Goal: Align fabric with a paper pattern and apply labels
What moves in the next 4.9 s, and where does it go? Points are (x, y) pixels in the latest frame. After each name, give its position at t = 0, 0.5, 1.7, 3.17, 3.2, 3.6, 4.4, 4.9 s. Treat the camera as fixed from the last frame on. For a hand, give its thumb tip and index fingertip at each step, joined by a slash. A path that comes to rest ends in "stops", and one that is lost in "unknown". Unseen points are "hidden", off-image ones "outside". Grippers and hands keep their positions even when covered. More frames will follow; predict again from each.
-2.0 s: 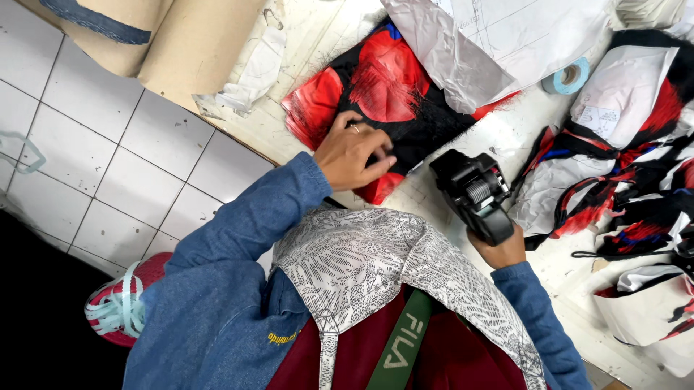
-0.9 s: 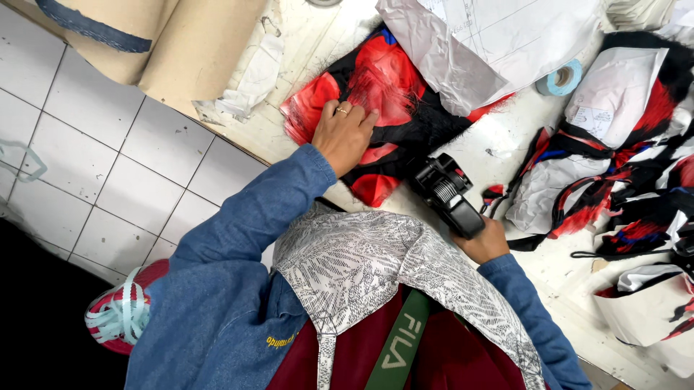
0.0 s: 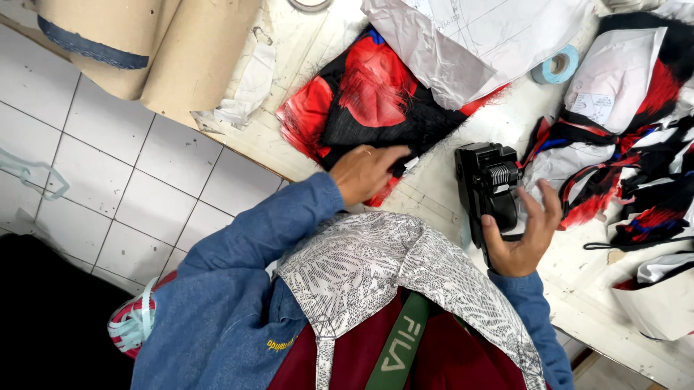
small white label: (411, 164) (407, 163) (427, 183) (423, 174) (423, 175) (427, 176) (429, 158) (416, 160)
small white label: hidden hidden hidden hidden hidden hidden (403, 176) (394, 186)
left hand: (389, 171)/(405, 144) (388, 163)/(407, 134) (418, 184)/(397, 116) (418, 176)/(392, 109) (418, 176)/(392, 109) (420, 179)/(390, 113) (412, 166)/(385, 114) (391, 184)/(402, 163)
right hand: (483, 211)/(519, 187) (413, 161)/(413, 154) (433, 178)/(432, 183) (427, 175)/(429, 173) (427, 175)/(429, 174) (432, 175)/(430, 179) (455, 164)/(445, 155) (424, 160)/(427, 158)

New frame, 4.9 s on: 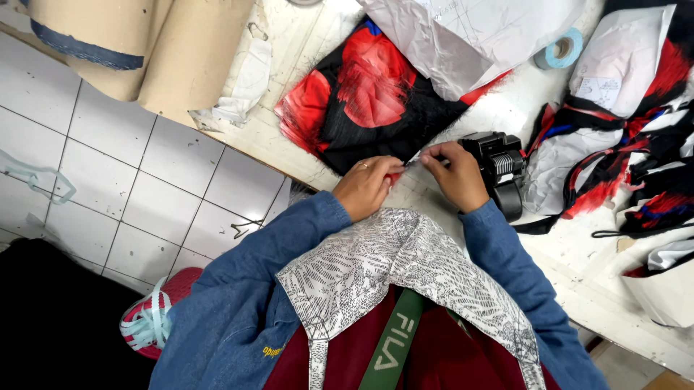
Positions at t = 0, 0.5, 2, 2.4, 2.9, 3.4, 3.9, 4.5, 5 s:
black label gun: (494, 169) (494, 169) (494, 169) (494, 169) (494, 169) (491, 181) (455, 185) (463, 186) (474, 188)
red and black fabric stack: (377, 107) (377, 107) (377, 107) (377, 107) (379, 110) (372, 115) stops
small white label: (392, 184) (386, 193) (413, 157) (409, 156) (408, 159) hidden hidden hidden hidden
left hand: (390, 182)/(401, 160) (390, 185)/(391, 156) (391, 192)/(388, 189) (392, 196)/(395, 180) (376, 131)/(377, 117) (377, 170)/(376, 153) (370, 121)/(369, 107) (374, 138)/(370, 122) (376, 161)/(372, 145)
right hand: (423, 156)/(426, 155) (410, 153)/(426, 146) (418, 157)/(420, 158) (407, 158)/(426, 150) (489, 183)/(494, 179) (467, 222)/(484, 209) (462, 220)/(477, 212) (466, 219)/(478, 214) (471, 219)/(482, 219)

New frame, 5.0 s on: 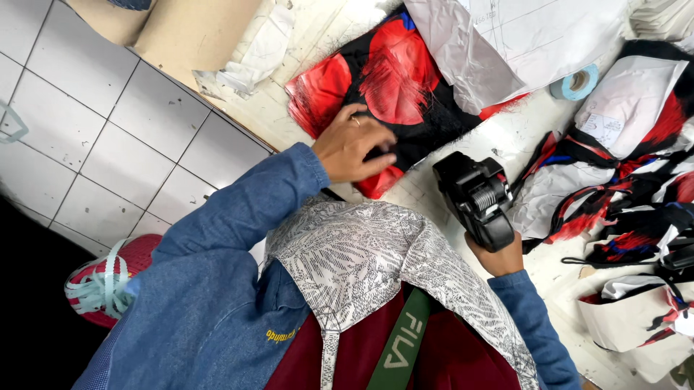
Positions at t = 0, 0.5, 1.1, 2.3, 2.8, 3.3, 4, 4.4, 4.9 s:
black label gun: (474, 199) (478, 197) (461, 195) (460, 197) (458, 196) (455, 196) (481, 197) stops
left hand: (390, 158)/(389, 141) (391, 163)/(387, 146) (391, 142)/(391, 123) (382, 129)/(383, 116) (380, 124)/(379, 113) (379, 117)/(383, 107) (387, 162)/(387, 148) (382, 143)/(384, 130) (381, 144)/(382, 132)
right hand: (464, 229)/(474, 230) (467, 231)/(478, 228) (453, 228)/(465, 219) (449, 235)/(463, 226) (449, 234)/(462, 222) (447, 234)/(459, 223) (463, 234)/(477, 225) (462, 234)/(477, 223) (458, 232)/(474, 219)

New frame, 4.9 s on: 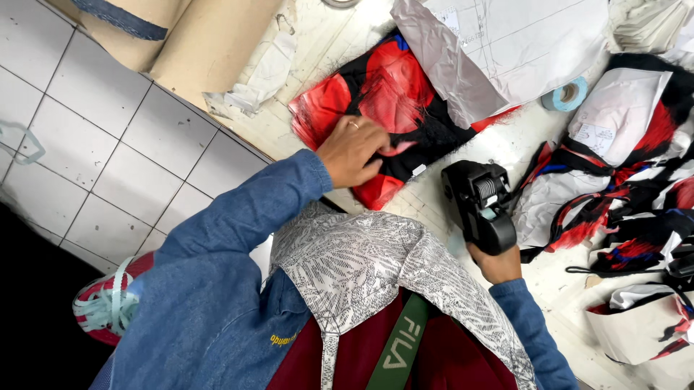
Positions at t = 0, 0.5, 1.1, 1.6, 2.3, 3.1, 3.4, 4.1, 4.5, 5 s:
black label gun: (479, 206) (475, 207) (486, 205) (486, 205) (454, 200) (486, 205) (457, 204) (490, 205) (477, 204) (479, 203)
left hand: (382, 157)/(383, 145) (379, 153)/(380, 141) (385, 171)/(383, 159) (387, 169)/(385, 155) (380, 132)/(378, 118) (385, 173)/(385, 158) (374, 131)/(378, 119) (385, 171)/(386, 161) (378, 153)/(381, 143) (379, 155)/(380, 142)

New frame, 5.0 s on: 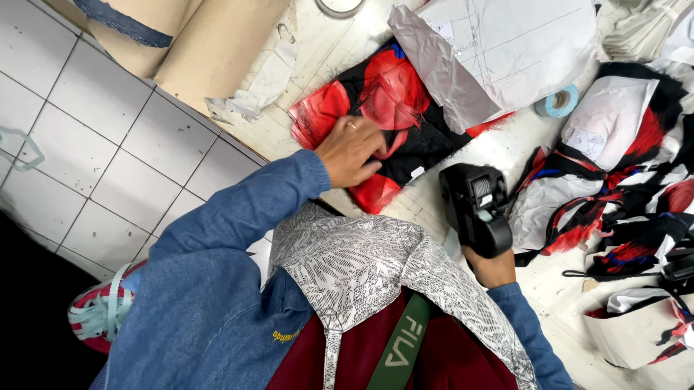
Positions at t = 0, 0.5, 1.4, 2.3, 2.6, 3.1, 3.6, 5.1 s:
black label gun: (476, 208) (477, 209) (463, 213) (453, 207) (464, 205) (463, 203) (454, 205) (454, 203)
left hand: (379, 161)/(379, 148) (378, 166)/(379, 154) (374, 150)/(375, 140) (373, 134)/(377, 120) (389, 158)/(389, 142) (384, 151)/(385, 140) (376, 142)/(380, 122) (367, 135)/(373, 119)

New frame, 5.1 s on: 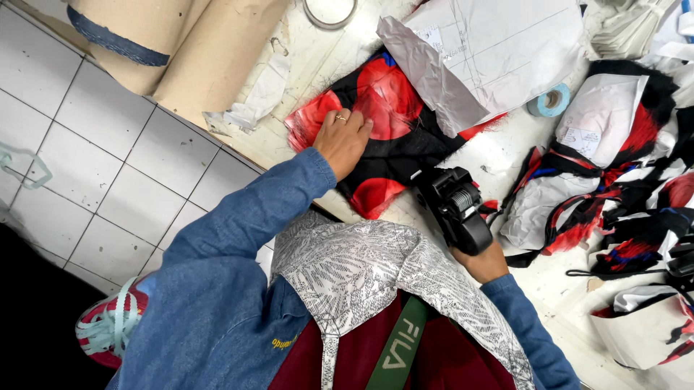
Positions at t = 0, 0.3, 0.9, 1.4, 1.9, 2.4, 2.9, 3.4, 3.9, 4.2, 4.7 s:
black label gun: (454, 208) (467, 207) (454, 208) (455, 211) (461, 212) (465, 214) (469, 211) (479, 211) (480, 213) (464, 216) (484, 222)
left hand: (366, 143)/(371, 127) (378, 157)/(379, 143) (367, 147)/(371, 131) (363, 144)/(371, 130) (363, 147)/(368, 134) (367, 148)/(372, 135) (371, 158)/(373, 146) (362, 146)/(368, 132) (384, 198)/(381, 185) (368, 139)/(373, 120) (380, 168)/(387, 155)
right hand: (446, 249)/(459, 237) (451, 240)/(466, 225) (448, 250)/(460, 238) (447, 250)/(460, 235) (447, 249)/(462, 231) (449, 251)/(466, 235) (455, 249)/(468, 235) (459, 253)/(474, 236) (453, 244)/(467, 233) (452, 251)/(468, 240) (466, 258)/(483, 249)

